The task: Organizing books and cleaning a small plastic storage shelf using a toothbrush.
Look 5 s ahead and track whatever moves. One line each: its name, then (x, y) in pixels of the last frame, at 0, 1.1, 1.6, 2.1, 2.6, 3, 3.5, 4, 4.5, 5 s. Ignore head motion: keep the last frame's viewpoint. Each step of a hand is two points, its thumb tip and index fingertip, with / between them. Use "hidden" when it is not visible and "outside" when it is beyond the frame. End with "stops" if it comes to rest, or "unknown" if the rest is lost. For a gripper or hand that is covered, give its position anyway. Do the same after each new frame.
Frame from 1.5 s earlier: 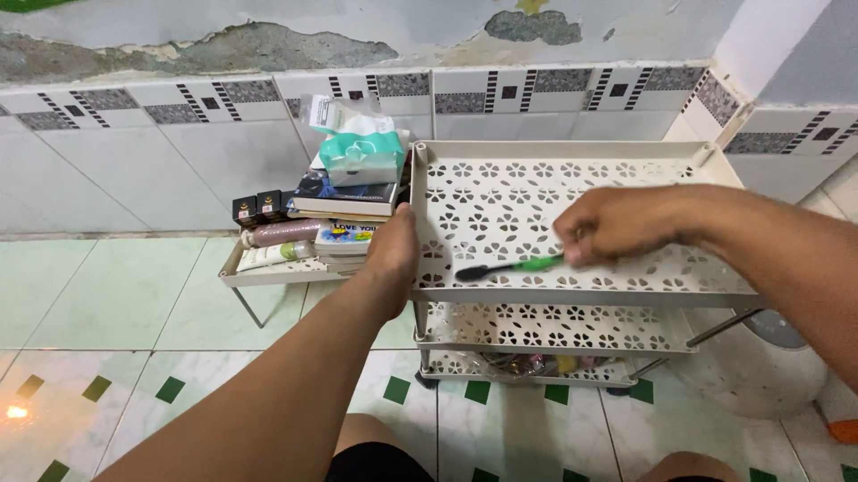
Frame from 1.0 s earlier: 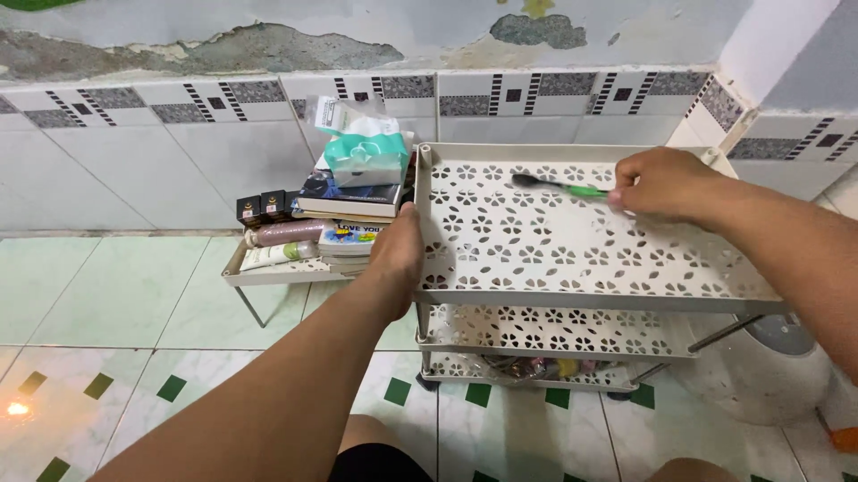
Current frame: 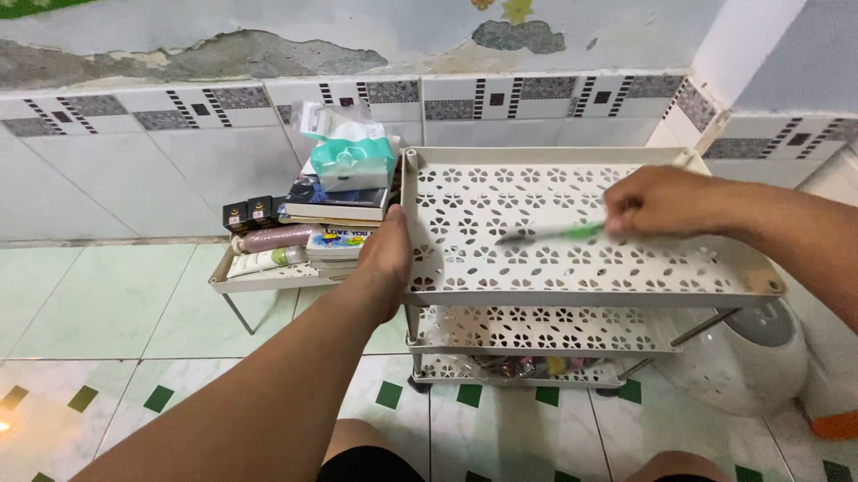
green and black toothbrush: (578, 233) (558, 253) (587, 233) (586, 218) (492, 228) (630, 193) (528, 195) (641, 199) (537, 216) (487, 228)
left hand: (394, 210)/(407, 234) (394, 212)/(412, 236) (393, 211)/(405, 235) (376, 213)/(398, 237) (370, 218)/(387, 245) (371, 214)/(387, 238) (381, 210)/(394, 237) (379, 216)/(391, 239) stops
right hand: (608, 239)/(624, 246) (593, 251)/(610, 253) (606, 236)/(623, 237) (615, 223)/(632, 231) (517, 232)/(529, 237) (659, 223)/(676, 234) (552, 231)/(567, 233) (596, 240)/(617, 242) (563, 234)/(574, 249) (520, 229)/(524, 239)

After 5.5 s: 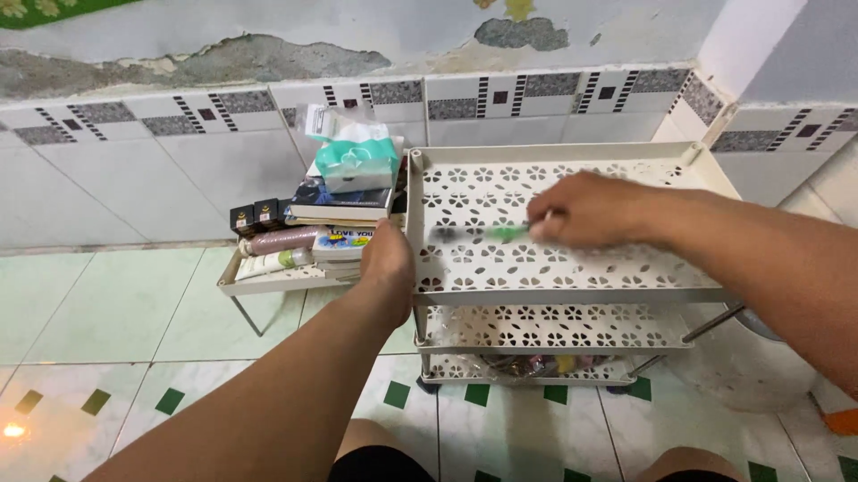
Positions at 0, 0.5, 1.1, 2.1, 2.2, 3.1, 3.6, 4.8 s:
green and black toothbrush: (504, 233) (680, 171) (634, 310) (564, 274) (538, 274) (592, 280) (585, 279) hidden
white three-tier plastic cart: (574, 249) (560, 243) (550, 210) (557, 206) (557, 206) (570, 214) stops
left hand: (382, 222)/(394, 243) (410, 210)/(422, 229) (414, 173)/(412, 187) (393, 303)/(393, 300) (400, 322)/(398, 292) (434, 318)/(436, 304) (436, 299)/(432, 307) (438, 279)/(435, 287)
right hand: (542, 231)/(549, 239) (707, 197)/(721, 211) (659, 329)/(665, 333) (588, 268)/(581, 265) (555, 265)/(556, 257) (601, 274)/(607, 269) (586, 282)/(593, 283) (562, 296)/(558, 289)

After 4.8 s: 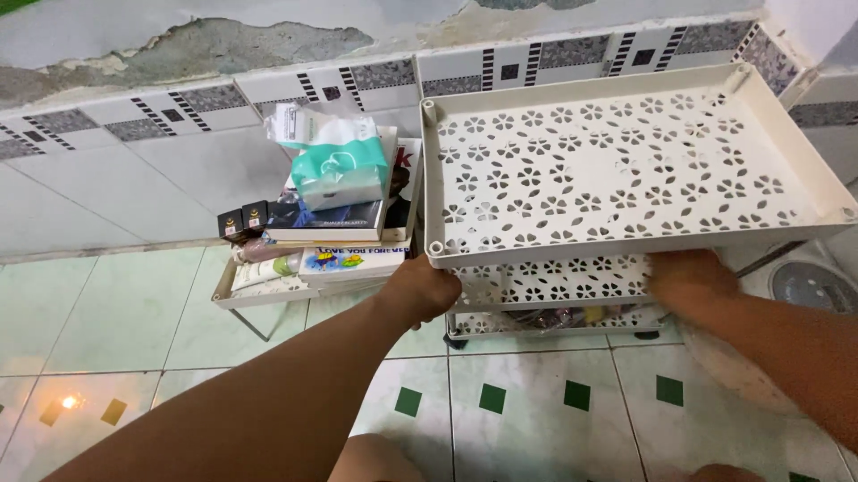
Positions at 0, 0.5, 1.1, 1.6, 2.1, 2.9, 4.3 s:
green and black toothbrush: hidden (593, 262) (650, 294) (588, 273) (606, 274) (521, 287) (602, 256)
white three-tier plastic cart: (603, 198) (596, 192) (591, 188) (606, 186) (605, 189) (617, 182) (585, 181)
left hand: (449, 278)/(447, 285) (449, 273)/(444, 274) (462, 274)/(453, 281) (447, 267)/(441, 260) (446, 276)/(446, 270) (455, 277)/(452, 270) (396, 225)/(417, 237)
right hand: (593, 286)/(588, 277) (585, 310)/(603, 298) (684, 310)/(683, 306) (614, 269)/(610, 262) (555, 275)/(549, 270) (545, 287)/(539, 279) (645, 264)/(649, 260)

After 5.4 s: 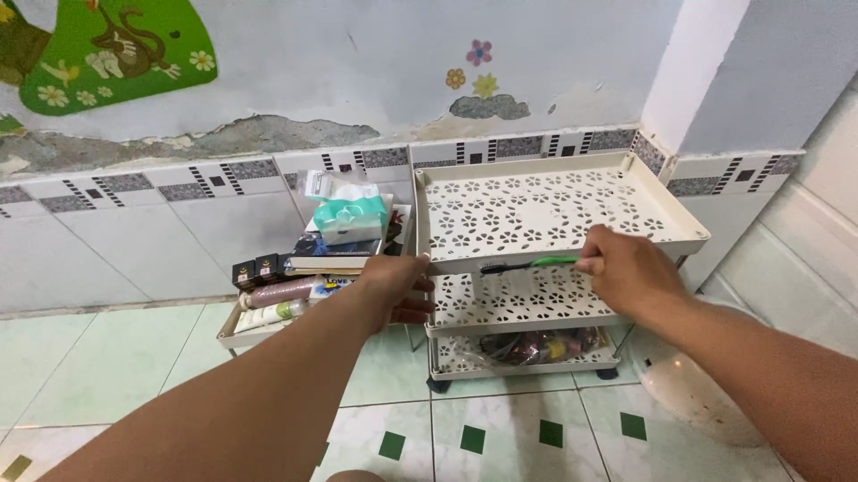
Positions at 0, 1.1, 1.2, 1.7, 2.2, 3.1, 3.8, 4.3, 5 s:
green and black toothbrush: (550, 261) (607, 264) (569, 266) (792, 316) (617, 260) (649, 265) (682, 311) (661, 298) (646, 294)
right hand: (577, 262)/(585, 261) (639, 275)/(646, 278) (601, 275)/(607, 275) (779, 332)/(783, 352) (593, 269)/(576, 267) (620, 268)/(604, 274) (666, 333)/(661, 333) (639, 319)/(637, 321) (626, 312)/(634, 321)

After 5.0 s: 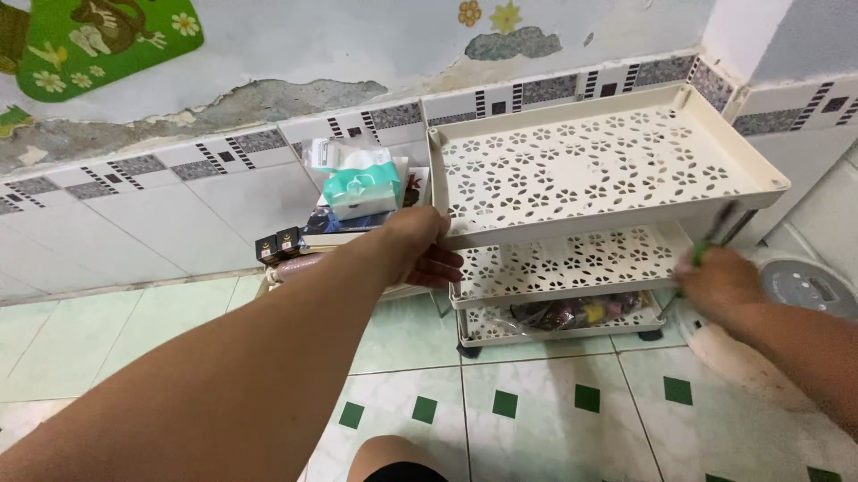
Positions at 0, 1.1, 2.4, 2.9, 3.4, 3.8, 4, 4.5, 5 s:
green and black toothbrush: (700, 250) (644, 250) (694, 248) (660, 251) (487, 263) (673, 252) (770, 243) (580, 265) (535, 310)
white three-tier plastic cart: (583, 194) (590, 190) stops
left hand: (446, 226)/(456, 246) (450, 210)/(460, 240) (448, 211)/(460, 241) (453, 212)/(462, 243) (460, 214)/(451, 246) (455, 213)/(442, 237) (459, 215)/(447, 240) (457, 211)/(428, 235) (463, 211)/(474, 240)
right hand: (674, 272)/(683, 281) (627, 272)/(631, 274) (670, 276)/(680, 278) (641, 267)/(647, 280) (486, 281)/(496, 285) (662, 283)/(673, 284) (749, 262)/(762, 282) (569, 284)/(580, 288) (549, 333)/(554, 336)

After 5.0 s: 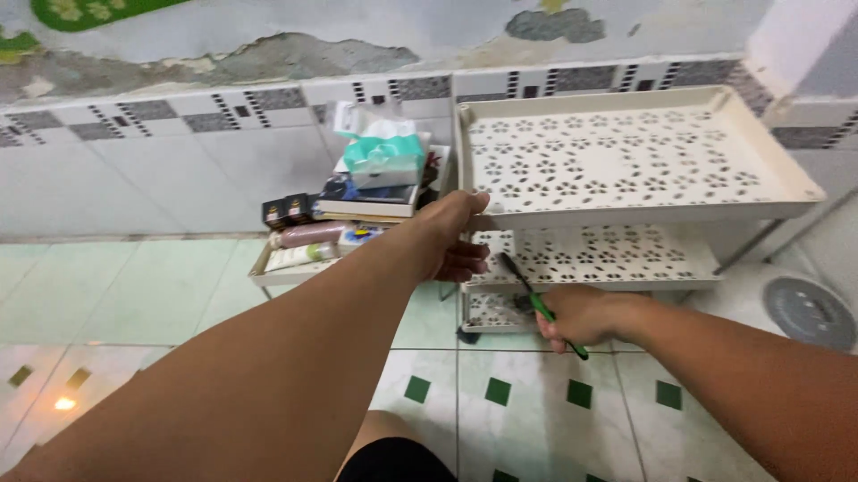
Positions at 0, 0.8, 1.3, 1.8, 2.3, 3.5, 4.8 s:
green and black toothbrush: (540, 305) (640, 198) (670, 222) (655, 215) (543, 155) (435, 124) (512, 139)
teal and white wipes pack: (382, 153) (382, 153) (382, 153) (382, 153) (405, 130) (257, 192) hidden
white three-tier plastic cart: (611, 189) (584, 219) (601, 235) (597, 229) stops
left hand: (484, 198)/(492, 229) (467, 252)/(464, 256) (472, 259)/(460, 264) (576, 180)/(546, 189) (410, 159)/(378, 131) (305, 195)/(249, 209) (415, 179)/(369, 173)
right hand: (552, 329)/(556, 333) (619, 200)/(616, 215) (648, 220)/(630, 241) (617, 205)/(591, 232) (533, 174)/(524, 184) (423, 135)/(421, 147) (502, 159)/(493, 159)

